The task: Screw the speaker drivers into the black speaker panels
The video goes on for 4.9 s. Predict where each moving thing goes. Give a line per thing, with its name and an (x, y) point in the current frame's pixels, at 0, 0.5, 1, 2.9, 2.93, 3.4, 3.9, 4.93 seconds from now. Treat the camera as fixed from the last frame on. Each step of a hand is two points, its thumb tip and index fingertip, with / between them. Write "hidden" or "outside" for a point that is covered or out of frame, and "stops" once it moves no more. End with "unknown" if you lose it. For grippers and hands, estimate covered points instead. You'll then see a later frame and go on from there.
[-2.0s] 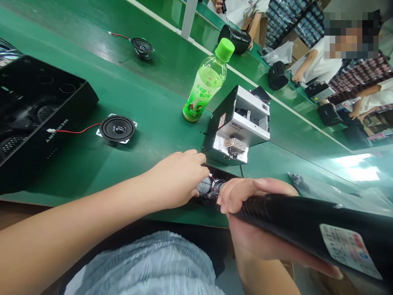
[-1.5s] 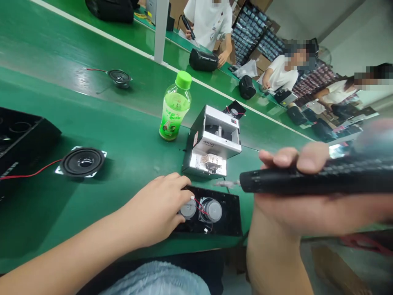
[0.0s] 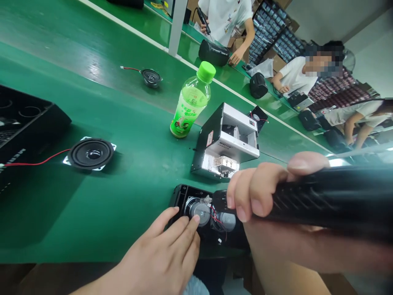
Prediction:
black electric screwdriver: (313, 199) hidden hidden outside outside (377, 139) (365, 143) hidden
speaker driver with red wire: (151, 78) (151, 78) (151, 78) (164, 91) (164, 91) (142, 131) (134, 142) (134, 142)
left hand: (195, 250)/(198, 237) (192, 248)/(200, 238) (193, 249)/(199, 238) (175, 92)/(170, 85) (170, 93)/(165, 86) (139, 139)/(134, 127) (184, 238)/(182, 174) (185, 239)/(187, 180)

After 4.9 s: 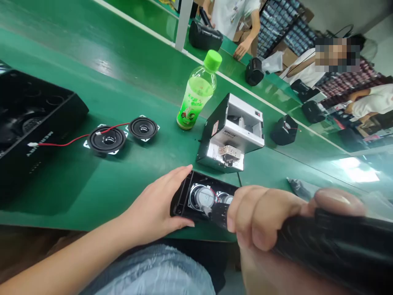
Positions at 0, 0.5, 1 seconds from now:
left hand: (190, 221)/(193, 166) (194, 226)/(194, 166) (196, 227)/(194, 168)

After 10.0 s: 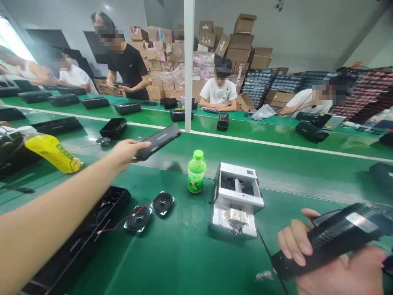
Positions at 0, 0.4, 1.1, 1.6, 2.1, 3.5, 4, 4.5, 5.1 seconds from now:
black electric screwdriver: (329, 239) (319, 229) (294, 218) (275, 210) stops
black speaker panel: (158, 142) (186, 152) (176, 162) stops
black speaker panel: (86, 238) (86, 238) (86, 233) outside outside (213, 294) stops
speaker driver with red wire: (138, 219) (138, 219) (138, 219) (138, 219) (140, 222) hidden hidden (183, 294) (198, 283)
speaker driver with red wire: (163, 203) (163, 203) (163, 203) (163, 203) (163, 203) outside outside outside outside
left hand: (152, 145)/(147, 146) (182, 155)/(178, 150) (78, 257)/(54, 227) outside (143, 228)/(135, 200) unknown
right hand: (392, 256)/(307, 215) (357, 229)/(297, 206) unknown

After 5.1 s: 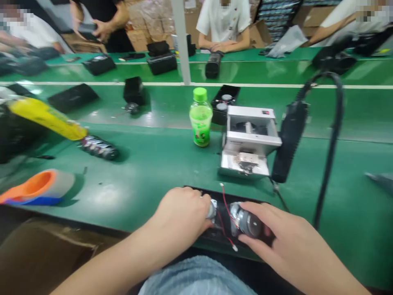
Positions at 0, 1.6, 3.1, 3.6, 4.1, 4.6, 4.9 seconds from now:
black electric screwdriver: (290, 141) (290, 141) (293, 136) outside (379, 75) (309, 77) (258, 92)
speaker driver with red wire: (208, 210) (209, 205) (203, 201) (203, 201) (203, 201) (203, 201) hidden
speaker driver with red wire: (246, 221) (236, 213) (234, 201) stops
speaker driver with red wire: (131, 108) (131, 108) (148, 114) (142, 137) (134, 174) stops
left hand: (208, 222)/(201, 210) (209, 209)/(215, 212) (157, 108)/(148, 111) unknown
right hand: (246, 232)/(239, 210) (238, 229)/(235, 207) (279, 154)/(291, 145) outside outside/(353, 58) outside/(300, 69) (346, 89)/(276, 100)

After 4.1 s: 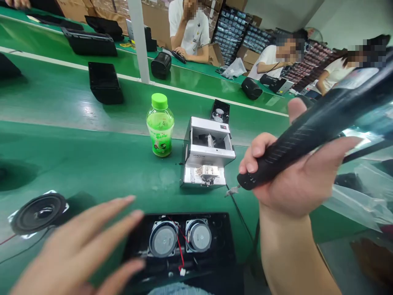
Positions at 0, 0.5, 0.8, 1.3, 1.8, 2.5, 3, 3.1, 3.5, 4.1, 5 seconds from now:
black electric screwdriver: (313, 129) (278, 122) (247, 136) (288, 183) (285, 190) (281, 193) hidden hidden hidden (253, 185) (257, 195)
left hand: (125, 256)/(136, 215) (162, 248)/(173, 212) (186, 236)/(187, 223) (195, 238)/(197, 221) (191, 234)/(198, 221) (199, 235)/(203, 214) (207, 222)/(211, 231) (207, 222)/(210, 231) (194, 232)/(199, 218) (192, 234)/(200, 221) (191, 233)/(199, 222)
right hand: (348, 121)/(283, 103) (337, 111)/(254, 103) (298, 139)/(237, 129) unknown

